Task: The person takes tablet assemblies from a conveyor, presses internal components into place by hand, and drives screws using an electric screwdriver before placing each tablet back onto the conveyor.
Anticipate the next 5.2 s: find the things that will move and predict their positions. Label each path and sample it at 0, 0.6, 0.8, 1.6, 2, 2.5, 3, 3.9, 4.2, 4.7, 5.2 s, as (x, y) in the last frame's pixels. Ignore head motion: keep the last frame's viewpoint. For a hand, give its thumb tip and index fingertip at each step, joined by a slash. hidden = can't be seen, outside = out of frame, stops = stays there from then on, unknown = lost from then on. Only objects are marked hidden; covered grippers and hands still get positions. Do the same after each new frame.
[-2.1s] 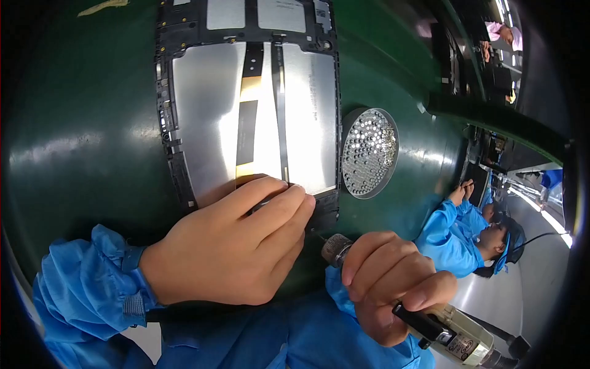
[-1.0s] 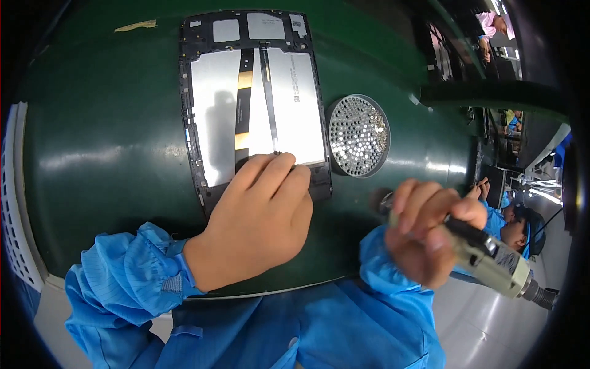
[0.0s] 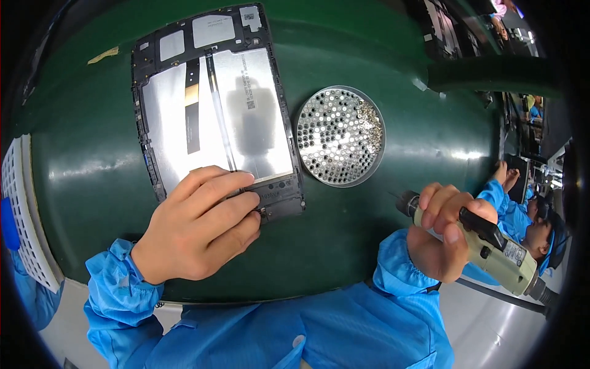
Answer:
electric screwdriver: (479, 244) (475, 235) (475, 236) (474, 220) (458, 200) (461, 181) (462, 186) (482, 152) (493, 164) (502, 204) (488, 217)
open tablet assembly: (217, 111) (215, 113) (213, 110) outside outside outside stops
open tablet assembly: hidden hidden hidden (454, 9) (454, 9) (454, 9) outside (115, 196) (143, 168) (167, 140) (190, 113)
left hand: (244, 230)/(251, 216) (248, 228)/(247, 225) (243, 229)/(246, 224) (187, 16)/outside (190, 20)/(199, 3) (359, 41)/(372, 14) (385, 22)/(396, 10) (196, 224)/(194, 199) (207, 245)/(205, 205) (259, 221)/(262, 204) (252, 244)/(256, 234)
right hand: (451, 235)/(481, 202) (450, 226)/(476, 194) (448, 227)/(473, 193) (432, 193)/(458, 179) (416, 181)/(446, 160) (427, 172)/(455, 149) (429, 176)/(456, 155) (464, 143)/(473, 120) (469, 150)/(483, 121) (472, 189)/(487, 142) (440, 195)/(470, 145)

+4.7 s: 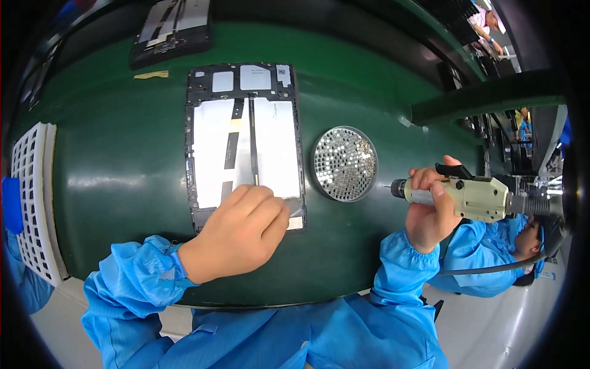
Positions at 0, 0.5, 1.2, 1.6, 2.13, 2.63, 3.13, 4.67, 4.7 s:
electric screwdriver: (466, 196) (442, 194) (425, 182) (409, 246) (384, 243) (388, 249) (445, 181) (356, 258) (355, 258)
open tablet assembly: (245, 145) (243, 134) (241, 132) (238, 136) (240, 139) (239, 135) (247, 129) (234, 136) (235, 136)
left hand: (276, 226)/(282, 210) (270, 244)/(275, 234) (284, 233)/(296, 221) (282, 232)/(291, 220) (287, 231)/(290, 221) (285, 232)/(288, 221) (276, 236)/(287, 225) (273, 228)/(273, 223) (274, 228)/(274, 223)
right hand: (438, 188)/(449, 154) (407, 186)/(426, 154) (390, 176)/(407, 148) (371, 252)/(402, 223) (341, 247)/(364, 221) (341, 253)/(363, 222) (413, 174)/(430, 147) (314, 263)/(341, 228) (313, 263)/(339, 227)

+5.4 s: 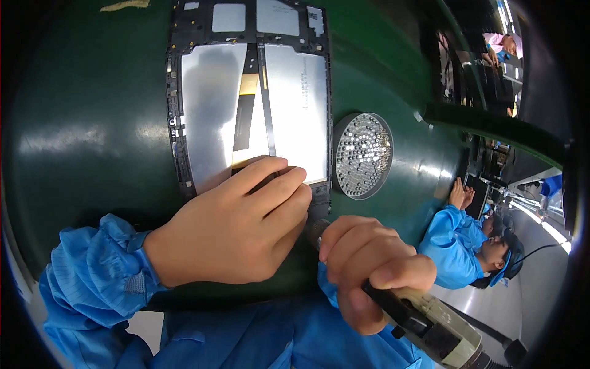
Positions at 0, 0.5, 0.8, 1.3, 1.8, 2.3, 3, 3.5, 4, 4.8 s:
electric screwdriver: (415, 315) (455, 284) (455, 285) (453, 281) (462, 284) (464, 266) (472, 225) (469, 214) (485, 267) (423, 217)
open tablet assembly: (251, 103) (238, 103) (223, 104) (213, 101) (212, 99) (210, 44) outside outside outside hidden
left hand: (287, 223)/(289, 213) (273, 235)/(273, 227) (260, 243)/(259, 239) (253, 241)/(251, 241) (248, 249)/(253, 243) (232, 172)/(273, 145) outside outside outside (379, 49)/(413, 43)
right hand: (341, 293)/(382, 276) (429, 279)/(457, 256) (429, 280)/(454, 253) (428, 277)/(452, 251) (436, 273)/(465, 251) (439, 250)/(464, 231) (439, 201)/(460, 183) (431, 191)/(460, 173) (469, 258)/(489, 230) (402, 206)/(417, 190)

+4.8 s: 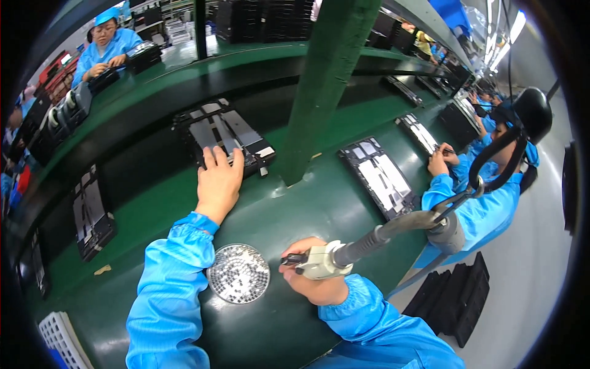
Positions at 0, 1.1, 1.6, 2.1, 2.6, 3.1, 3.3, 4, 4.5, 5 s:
electric screwdriver: (321, 261) (319, 274) (315, 268) (291, 287) (231, 334) (214, 334) (222, 333) (263, 259) (264, 256) (219, 339)
open tablet assembly: (224, 137) (155, 313) (157, 306) (161, 302) (162, 294) (167, 293) (168, 292) (166, 288) (167, 287) (162, 292)
left hand: (224, 180)/(232, 151) (223, 352)/(225, 341) (231, 343)/(226, 334) (234, 341)/(225, 337) (230, 338)/(226, 327) (231, 335)/(231, 325) (232, 335)/(233, 325) (226, 338)/(231, 329) (228, 339)/(232, 329) (220, 343)/(219, 334)
right hand: (281, 275)/(285, 255) (290, 280)/(287, 253) (290, 273)/(288, 246) (274, 289)/(271, 258) (235, 340)/(225, 317) (218, 340)/(214, 320) (230, 338)/(215, 318) (252, 265)/(252, 233) (251, 261)/(251, 232) (225, 348)/(215, 325)

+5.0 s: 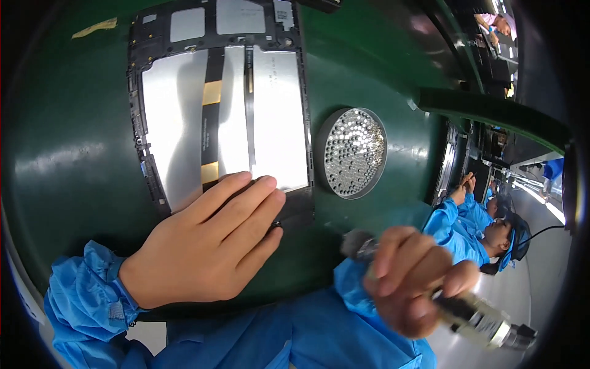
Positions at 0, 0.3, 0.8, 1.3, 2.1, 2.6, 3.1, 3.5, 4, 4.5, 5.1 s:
electric screwdriver: (442, 300) (412, 334) (401, 336) (396, 338) (395, 336) (400, 332) (461, 267) (465, 246) (455, 236) (451, 228) (456, 225)
open tablet assembly: (221, 111) (222, 113) (224, 113) (223, 113) (224, 117) (228, 114) (220, 117) (236, 112) (268, 112) outside outside
left hand: (255, 243)/(268, 230) (258, 243)/(268, 232) (260, 241)/(266, 229) (261, 240)/(266, 226) (261, 243)/(267, 230) (276, 237)/(277, 212) (255, 236)/(257, 225) (248, 232)/(278, 221) (229, 217)/(271, 209) (253, 80)/(290, 60) unknown
right hand: (416, 309)/(457, 280) (346, 323)/(401, 303) (328, 318)/(376, 297) (333, 323)/(381, 299) (335, 314)/(392, 297) (334, 306)/(376, 286) (435, 256)/(467, 231) (440, 227)/(463, 208) (430, 215)/(451, 202) (426, 207)/(447, 195) (431, 205)/(448, 189)

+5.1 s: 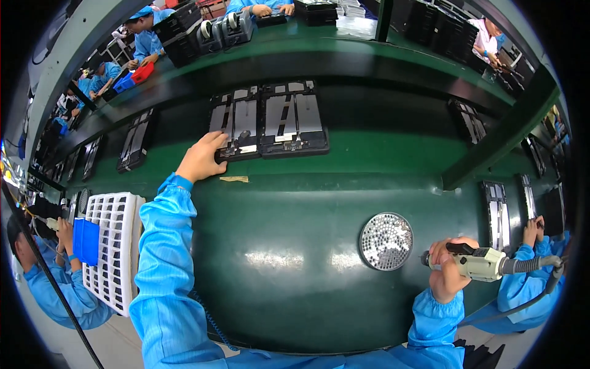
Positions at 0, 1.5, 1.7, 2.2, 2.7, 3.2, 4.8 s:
electric screwdriver: (475, 263) (472, 272) (471, 269) (460, 232) (447, 216) (446, 218) (392, 304)
open tablet assembly: (234, 123) (322, 243) (321, 238) stops
left hand: (222, 165)/(226, 135) (340, 291)/(349, 284) (338, 297)/(347, 289) (335, 311)/(342, 299) (345, 306)/(344, 297) (341, 307)/(346, 300) (341, 301)/(346, 291)
right hand: (444, 256)/(456, 239) (447, 266)/(461, 243) (443, 266)/(460, 244) (432, 231)/(443, 208) (420, 220)/(430, 196) (420, 222)/(427, 198) (367, 309)/(385, 288)

